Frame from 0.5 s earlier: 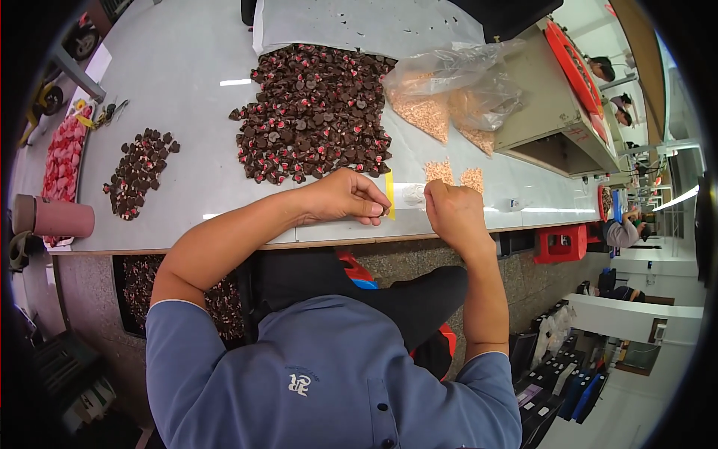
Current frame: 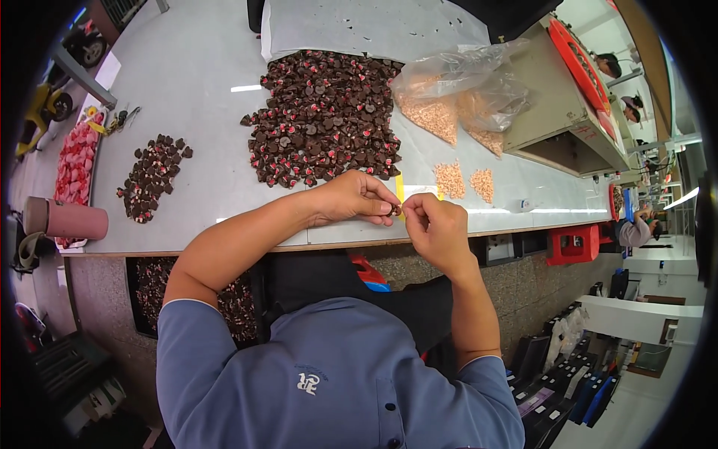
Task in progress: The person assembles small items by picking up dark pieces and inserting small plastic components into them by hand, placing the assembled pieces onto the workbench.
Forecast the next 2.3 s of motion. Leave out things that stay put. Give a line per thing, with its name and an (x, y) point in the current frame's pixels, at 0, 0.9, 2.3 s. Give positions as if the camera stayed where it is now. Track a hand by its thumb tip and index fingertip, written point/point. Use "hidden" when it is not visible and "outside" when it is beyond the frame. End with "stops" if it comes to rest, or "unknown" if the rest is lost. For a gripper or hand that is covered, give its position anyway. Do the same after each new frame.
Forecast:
small dark plastic piece: (396, 210) (388, 214) (233, 125)
left hand: (389, 207)/(396, 205) (384, 210)/(391, 207) (239, 133)/(237, 121)
right hand: (409, 208)/(413, 207) (394, 205)/(409, 196) (474, 193)/(470, 193)

